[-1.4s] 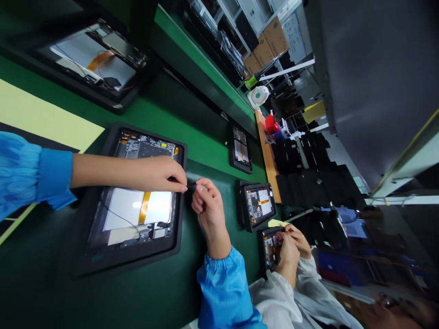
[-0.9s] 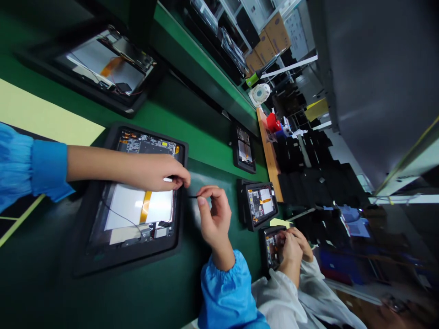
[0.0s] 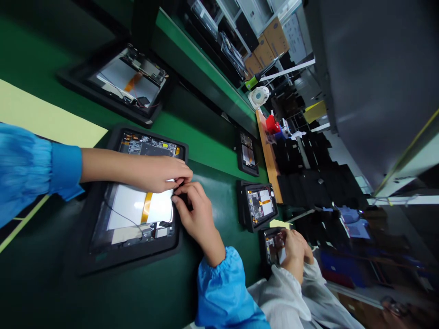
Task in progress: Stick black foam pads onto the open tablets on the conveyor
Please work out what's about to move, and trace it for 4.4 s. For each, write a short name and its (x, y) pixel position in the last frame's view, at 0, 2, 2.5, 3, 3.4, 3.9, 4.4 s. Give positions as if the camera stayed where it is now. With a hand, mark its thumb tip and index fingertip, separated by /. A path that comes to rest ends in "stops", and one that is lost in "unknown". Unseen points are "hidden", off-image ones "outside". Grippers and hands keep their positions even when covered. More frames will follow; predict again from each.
open tablet in black tray: (135, 201) hidden (207, 76) stops
open tablet in black tray: (129, 80) (129, 80) (172, 98) (179, 123) (153, 206) stops

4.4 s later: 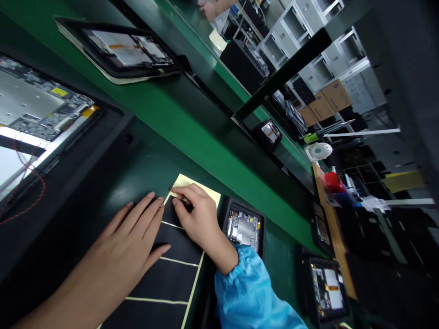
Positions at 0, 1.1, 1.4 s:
black rectangular foam pad: (177, 213) (179, 215) (185, 222)
left hand: (169, 242)/(166, 204) (165, 244)/(172, 199) (166, 229)/(169, 196)
right hand: (175, 200)/(167, 195) (174, 204)/(170, 207) (181, 211)/(181, 215)

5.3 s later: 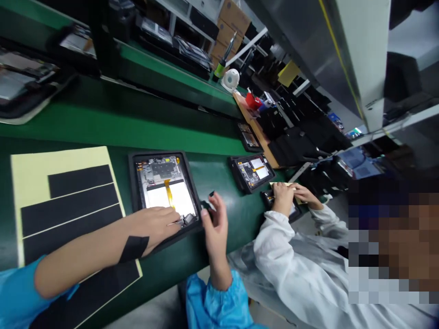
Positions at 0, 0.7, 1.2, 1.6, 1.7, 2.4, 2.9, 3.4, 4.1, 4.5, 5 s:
black rectangular foam pad: (134, 248) (158, 247) (161, 249) (161, 248) (157, 235) (147, 237) (133, 233) stops
small black foam strip: (211, 194) (212, 202) (213, 203) (213, 208) (212, 210) (229, 193) hidden hidden hidden hidden hidden
left hand: (167, 229)/(175, 232) (191, 221)/(187, 220) (202, 222)/(198, 221) (202, 227)/(199, 225) (200, 226)/(200, 226) (188, 217)/(193, 216) (169, 220)/(181, 221) stops
right hand: (205, 208)/(213, 193) (198, 224)/(213, 201) (198, 220)/(209, 201) (202, 226)/(209, 207) (206, 226)/(208, 209) (207, 223)/(222, 193) (222, 200)/(223, 195) (208, 202)/(206, 193) (189, 221)/(184, 203) (191, 223)/(179, 210) (190, 213)/(173, 202)

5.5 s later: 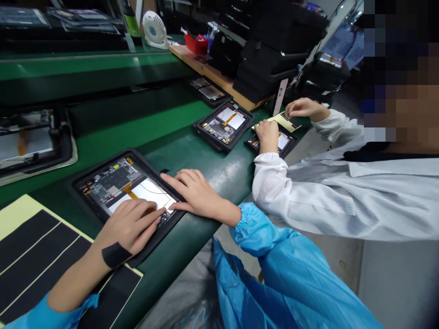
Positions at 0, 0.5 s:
black rectangular foam pad: (116, 255) (133, 247)
small black foam strip: (165, 171) (177, 174)
left hand: (156, 215)/(165, 210) (164, 206)/(163, 208)
right hand: (163, 211)/(159, 175) (173, 197)/(173, 178)

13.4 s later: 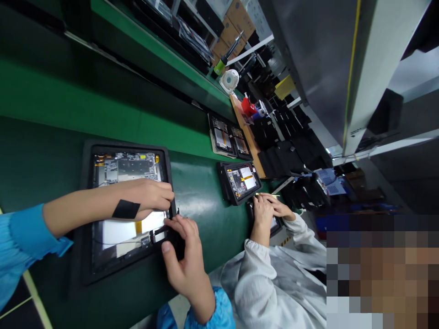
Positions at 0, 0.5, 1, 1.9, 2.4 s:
black rectangular foam pad: hidden hidden hidden (131, 201) (140, 199)
small black foam strip: (178, 212) (171, 209) (167, 195) (164, 194) hidden
right hand: (163, 247)/(173, 216) (168, 227)/(166, 208) (169, 197)/(168, 198) (169, 192)/(164, 197) (165, 215)/(164, 200)

